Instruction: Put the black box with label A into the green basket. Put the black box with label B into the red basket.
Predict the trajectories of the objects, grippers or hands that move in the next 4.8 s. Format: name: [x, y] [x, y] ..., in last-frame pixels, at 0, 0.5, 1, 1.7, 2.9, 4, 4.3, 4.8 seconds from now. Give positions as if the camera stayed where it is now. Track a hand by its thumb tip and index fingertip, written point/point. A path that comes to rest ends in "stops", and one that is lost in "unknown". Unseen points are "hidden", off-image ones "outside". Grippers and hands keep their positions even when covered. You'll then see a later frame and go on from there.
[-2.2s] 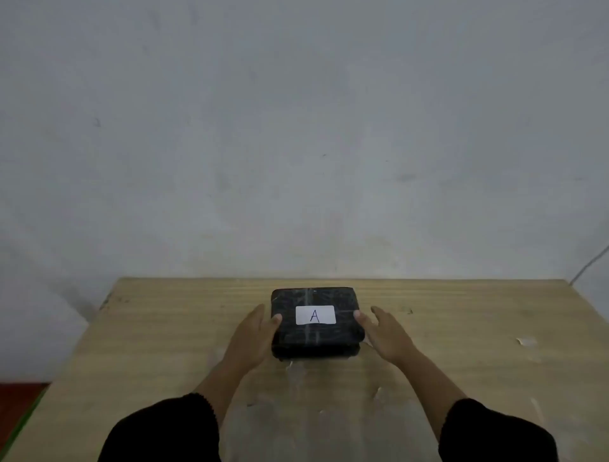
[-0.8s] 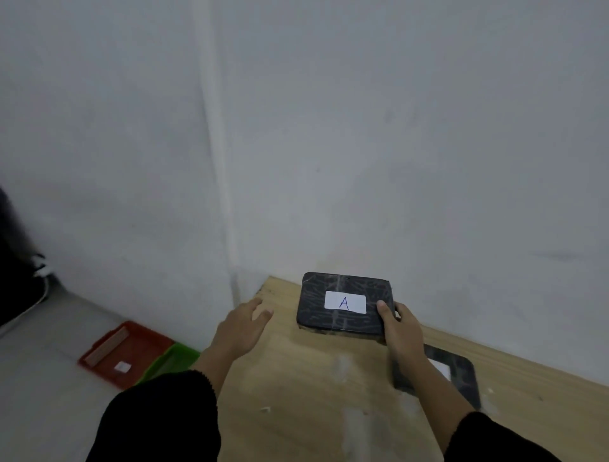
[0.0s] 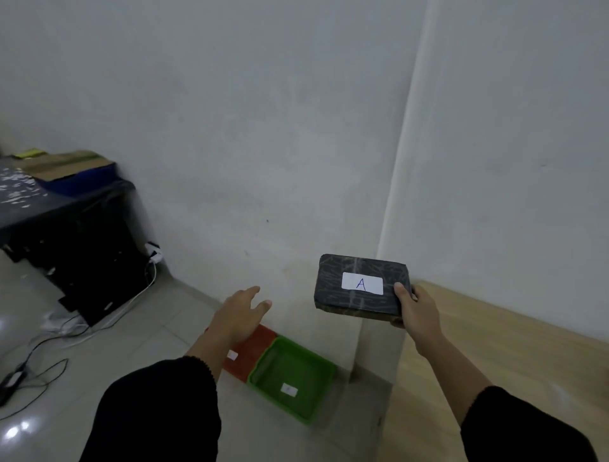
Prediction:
black box labeled A: [363, 286] [315, 258] [284, 252] [281, 302] [286, 361] stops
left hand: [269, 299]/[258, 286] [256, 259]/[253, 250] [242, 247]/[246, 240] [252, 297]/[256, 290] [265, 353]/[270, 343] [260, 296]/[266, 289] [260, 230]/[268, 224] [300, 222]/[315, 214]
right hand: [397, 283]/[397, 285] [345, 259]/[349, 265] [310, 260]/[317, 265] [301, 309]/[310, 312] [299, 367]/[301, 371] [286, 307]/[304, 308] [291, 241]/[312, 245] [343, 234]/[376, 237]

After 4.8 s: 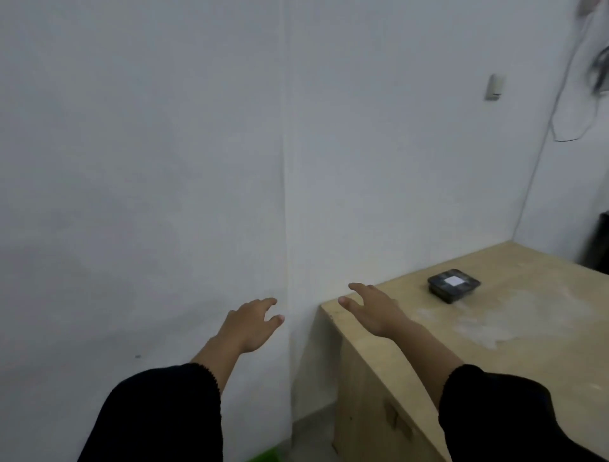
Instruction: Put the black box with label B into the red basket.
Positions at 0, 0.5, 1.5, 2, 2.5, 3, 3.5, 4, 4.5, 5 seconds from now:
black box labeled B: [454, 284] [454, 284] [454, 284] [454, 284] [450, 283] [461, 264] [467, 274] [422, 343] [292, 403] [164, 429]
left hand: [283, 313]/[275, 298] [465, 309]/[444, 295] [470, 263]/[451, 258] [448, 283]/[428, 281] [444, 284]/[436, 284] [454, 267]/[445, 264] [463, 283]/[449, 280] [422, 371]/[401, 362] outside outside
right hand: [340, 295]/[349, 283] [531, 295]/[525, 285] [512, 245]/[505, 243] [478, 265]/[472, 266] [463, 277]/[462, 282] [473, 257]/[466, 258] [477, 263]/[470, 266] [433, 325]/[421, 326] [313, 375]/[306, 376] [191, 401]/[195, 399]

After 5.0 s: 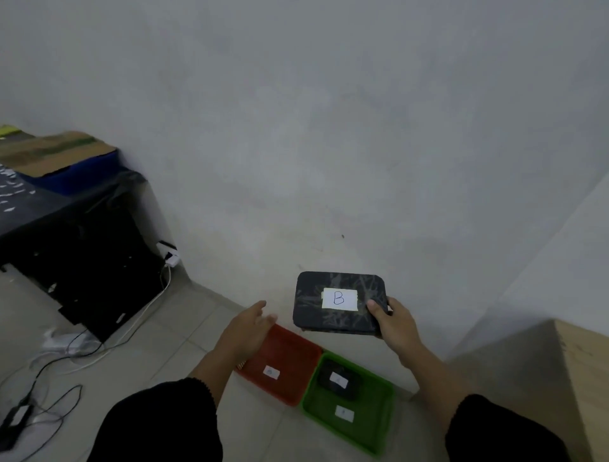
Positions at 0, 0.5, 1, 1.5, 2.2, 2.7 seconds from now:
black box labeled B: [340, 301] [291, 281] [276, 274] [277, 310] [286, 353] [278, 347]
left hand: [274, 312]/[265, 298] [235, 274]/[235, 265] [230, 264]/[233, 257] [237, 297]/[238, 288] [252, 336]/[254, 327] [252, 336]/[255, 327]
right hand: [368, 299]/[369, 300] [310, 282]/[319, 287] [292, 275]/[302, 280] [289, 311]/[291, 317] [293, 357]/[296, 360] [286, 351]/[288, 353]

